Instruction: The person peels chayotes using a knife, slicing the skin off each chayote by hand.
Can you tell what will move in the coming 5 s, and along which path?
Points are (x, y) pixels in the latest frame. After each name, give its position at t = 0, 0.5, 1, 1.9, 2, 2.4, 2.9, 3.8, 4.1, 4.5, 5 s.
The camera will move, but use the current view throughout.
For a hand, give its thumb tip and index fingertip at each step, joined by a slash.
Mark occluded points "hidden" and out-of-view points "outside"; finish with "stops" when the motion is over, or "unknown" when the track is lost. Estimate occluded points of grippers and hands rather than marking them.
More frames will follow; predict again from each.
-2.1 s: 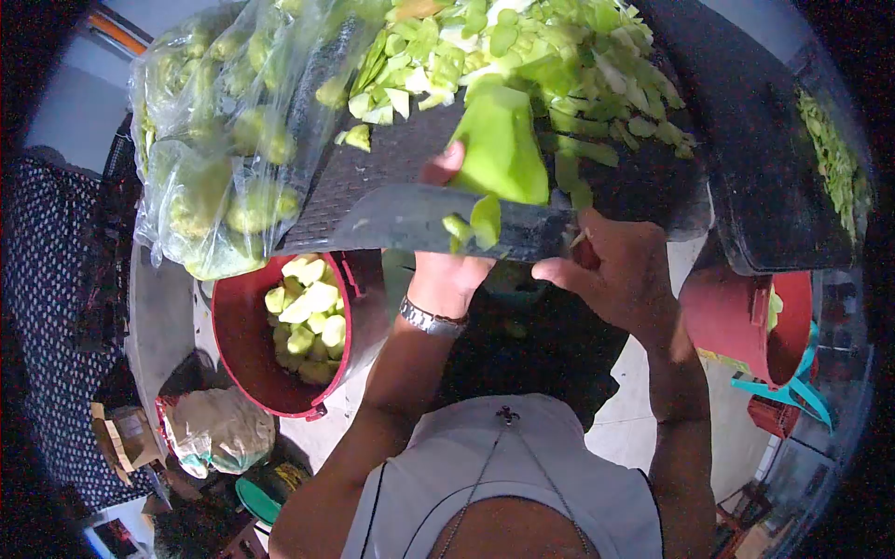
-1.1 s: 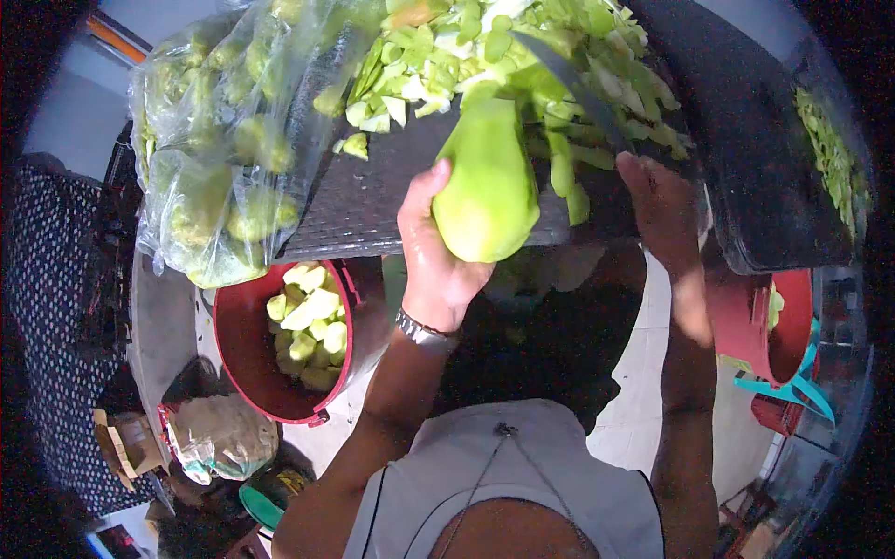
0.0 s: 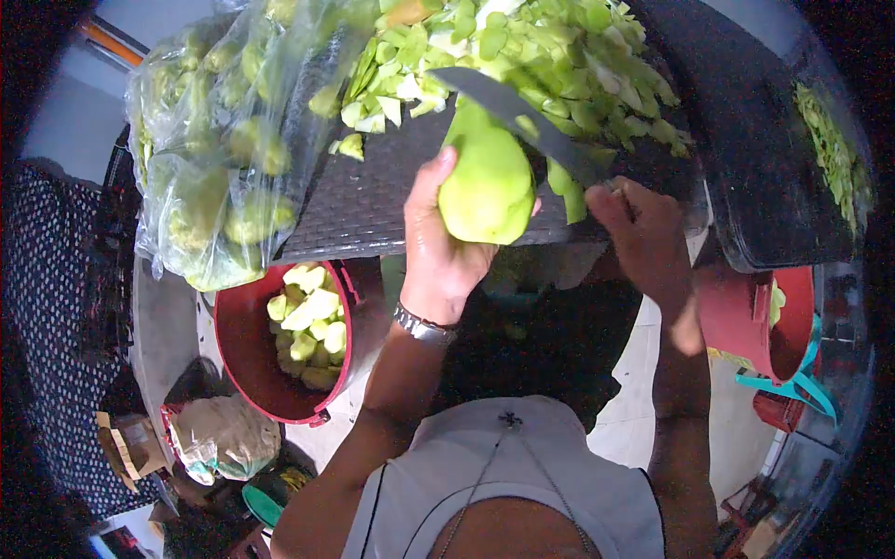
large knife with red-brown handle: (548, 140) (584, 105) (578, 106) (503, 221) (492, 242) (489, 270) (493, 267) (569, 108) (494, 238) (488, 225) (498, 206)
peeled chayote: (487, 173) (501, 191) (500, 192) (497, 182) (493, 187) (497, 189) (499, 185) (491, 198) (492, 188) (487, 179) (486, 203)
left hand: (446, 152)/(488, 136) (471, 201)/(517, 172) (468, 190)/(510, 168) (437, 176)/(493, 158) (446, 169)/(499, 147) (457, 176)/(508, 156) (440, 183)/(505, 160) (419, 210)/(503, 174) (425, 219)/(494, 195) (398, 201)/(488, 170) (400, 203)/(490, 177)
right hand: (589, 193)/(612, 212) (597, 172)/(628, 175) (595, 171)/(617, 166) (544, 265)/(590, 251) (539, 283)/(588, 263) (530, 311)/(588, 276) (533, 310)/(592, 271) (596, 171)/(624, 182) (552, 260)/(583, 229) (548, 258)/(585, 226) (550, 241)/(592, 222)

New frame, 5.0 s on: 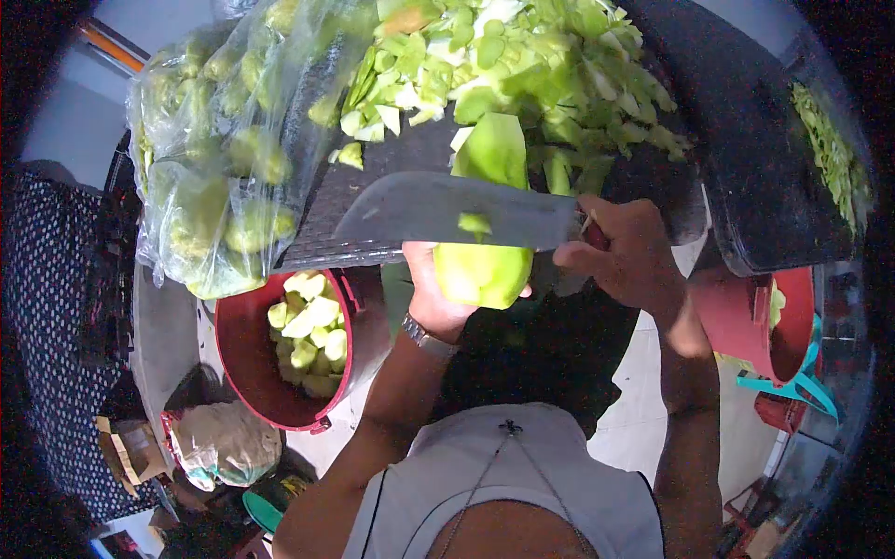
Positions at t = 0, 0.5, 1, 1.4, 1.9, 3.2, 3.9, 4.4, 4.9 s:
large knife with red-brown handle: (498, 215) (569, 132) (494, 265) (489, 270) (492, 266) (489, 238) (603, 90) (577, 133) (577, 133)
peeled chayote: (485, 212) (480, 218) (486, 176) (506, 181) (505, 184) (486, 191) (458, 203) (381, 169) (376, 170)
left hand: (400, 213)/(490, 186) (406, 215)/(496, 177) (421, 163)/(489, 144) (454, 166)/(504, 149) (468, 168)/(518, 155) (402, 204)/(473, 175) (404, 198)/(470, 160) (329, 168)/(386, 130) (323, 165)/(377, 130)
right hand: (550, 250)/(591, 230) (593, 178)/(617, 174) (527, 301)/(586, 276) (518, 312)/(581, 280) (521, 308)/(578, 274) (541, 265)/(586, 239) (613, 156)/(628, 119) (554, 234)/(579, 227) (496, 346)/(489, 328)

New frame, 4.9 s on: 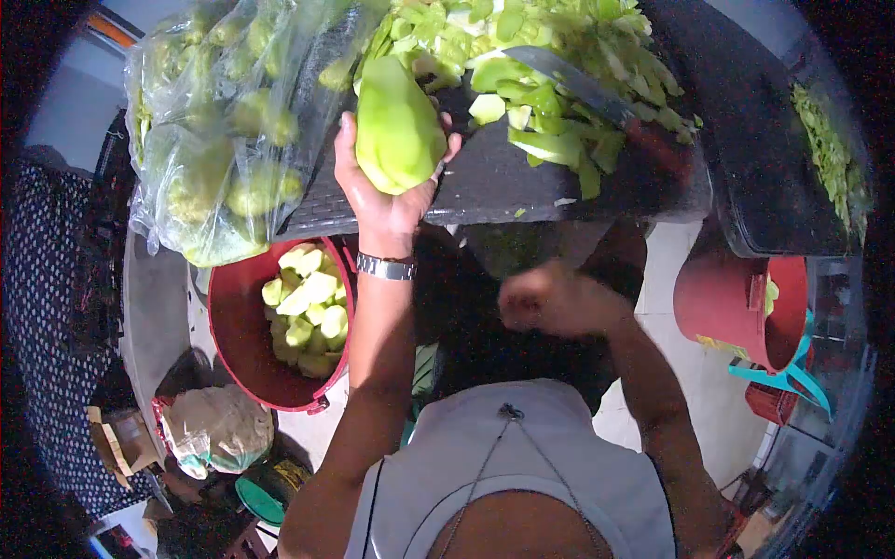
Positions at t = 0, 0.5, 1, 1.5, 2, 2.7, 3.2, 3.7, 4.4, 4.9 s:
large knife with red-brown handle: (601, 99) (603, 99) (606, 196) (529, 50) outside (542, 160) (586, 152) (569, 158) (578, 170) (568, 146)
peeled chayote: (397, 127) (399, 134) (399, 135) (396, 133) (398, 129) (505, 127) (513, 140) (519, 149) (543, 171) (547, 181)
pile of green chayote peels: (529, 56) (529, 56) (529, 56) (504, 13) (502, 13) (545, 23) stops
left hand: (343, 119)/(400, 88) (346, 119)/(404, 91) (344, 118)/(402, 89) (340, 122)/(401, 90) (350, 117)/(405, 86) (452, 83)/(512, 76) (471, 85)/(503, 89) (479, 93)/(513, 98) (509, 107)/(527, 118) (481, 99)/(516, 102)
right hand: (511, 314)/(504, 296) (643, 152)/(655, 134) (655, 212)/(665, 197) (569, 54)/(578, 41) outside (588, 236)/(570, 168) (585, 224)/(558, 196) (578, 226)/(576, 167) (593, 243)/(580, 193) (585, 225)/(568, 209)

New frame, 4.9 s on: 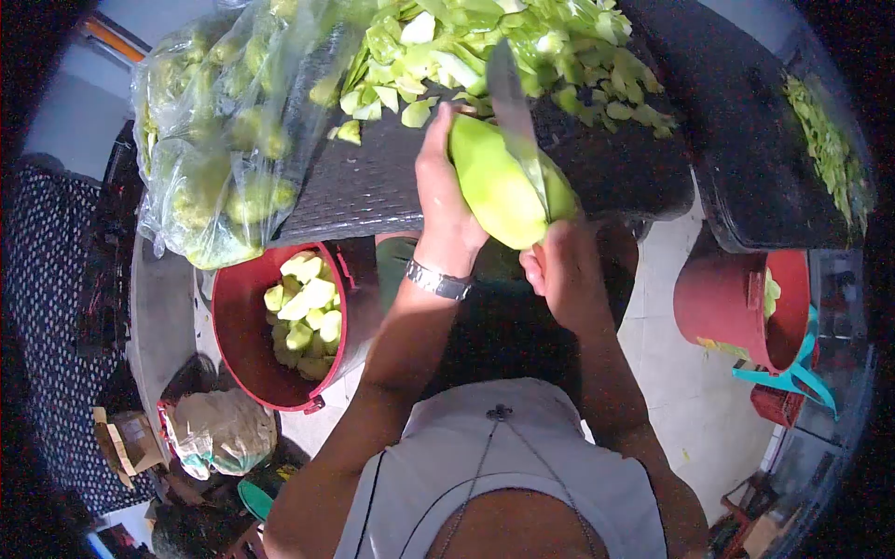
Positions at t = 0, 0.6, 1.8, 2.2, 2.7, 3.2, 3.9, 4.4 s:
large knife with red-brown handle: (524, 147) (535, 160) (562, 139) (547, 146) (502, 143) (608, 85) (581, 143) (501, 69)
peeled chayote: (509, 182) (517, 157) (527, 142) (528, 134) (524, 132) (473, 147) (497, 171) (438, 104)
left hand: (443, 109)/(476, 109) (535, 123)/(519, 80) (514, 175)/(550, 103) (520, 170)/(539, 94) (573, 151)/(568, 101) (477, 154)/(429, 110) (488, 195)/(498, 134) (375, 74)/(434, 53)
right hand: (545, 221)/(534, 208) (542, 204)/(565, 160) (588, 153)/(602, 142) (586, 159)/(594, 148) (581, 174)/(582, 160) (612, 146)/(603, 153) (537, 200)/(536, 196) (529, 147)/(545, 155)

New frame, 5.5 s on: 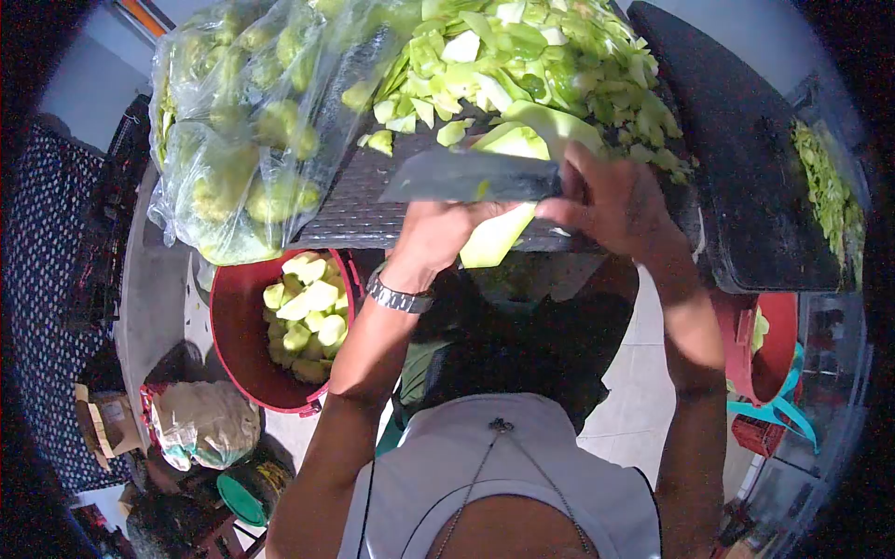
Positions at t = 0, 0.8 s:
large knife with red-brown handle: (501, 177) (585, 107)
peeled chayote: (501, 203) (458, 177)
left hand: (513, 207)/(505, 161) (400, 142)/(490, 128)
right hand: (545, 202)/(582, 175) (608, 194)/(599, 168)

